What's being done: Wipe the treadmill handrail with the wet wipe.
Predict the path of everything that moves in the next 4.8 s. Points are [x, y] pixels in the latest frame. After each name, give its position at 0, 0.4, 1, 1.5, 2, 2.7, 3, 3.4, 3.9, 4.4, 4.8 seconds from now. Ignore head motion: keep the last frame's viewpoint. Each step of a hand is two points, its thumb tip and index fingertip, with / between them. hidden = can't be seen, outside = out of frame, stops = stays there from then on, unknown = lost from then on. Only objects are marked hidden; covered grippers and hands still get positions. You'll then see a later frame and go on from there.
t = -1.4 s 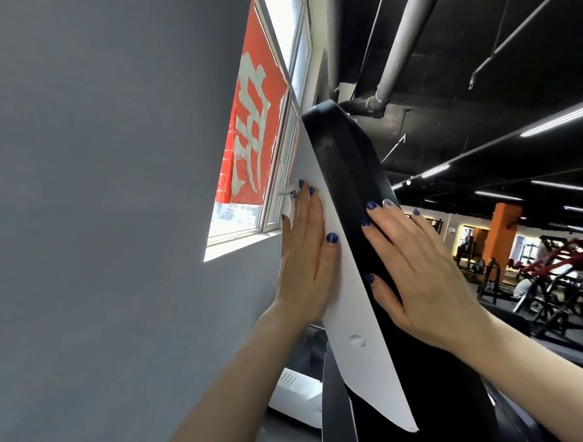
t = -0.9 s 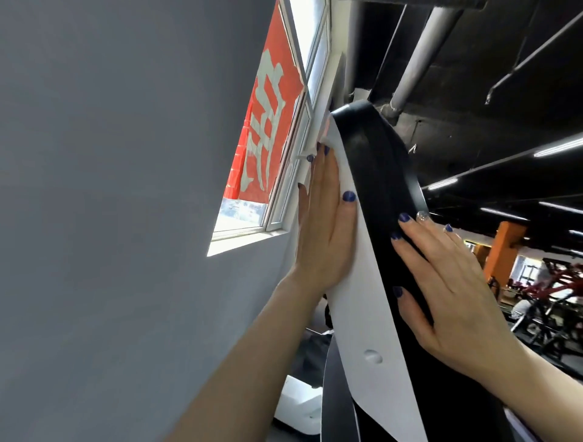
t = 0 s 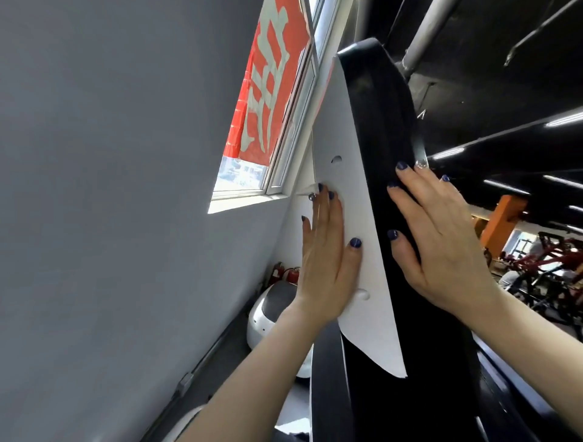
white wet wipe: [315, 195] [328, 245] [364, 325] [377, 282] [368, 164] [370, 217] [370, 255] [430, 313] outside outside outside
left hand: [354, 234]/[327, 186] [353, 296]/[347, 252] [356, 370]/[382, 343] [365, 319]/[390, 288] [362, 201]/[369, 162] [357, 258]/[376, 221] [351, 291]/[375, 254] [400, 330]/[445, 303] outside outside outside
right hand: [395, 225]/[394, 186] [398, 226]/[397, 188] [402, 262]/[394, 223] [410, 260]/[402, 222] [412, 259]/[404, 220] [420, 273]/[413, 232] [421, 288]/[416, 249] [452, 328]/[450, 277] outside/[567, 420] outside outside

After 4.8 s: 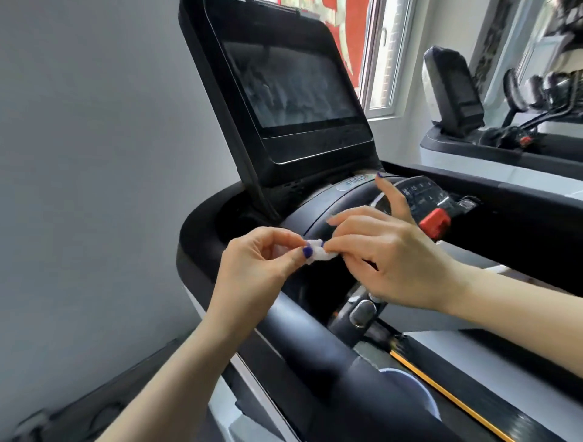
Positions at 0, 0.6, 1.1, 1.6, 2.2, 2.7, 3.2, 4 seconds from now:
white wet wipe: [314, 251] outside hidden hidden hidden outside outside [494, 355]
left hand: [308, 251]/[306, 247] outside unknown
right hand: [347, 245]/[332, 250] outside/[574, 425] unknown

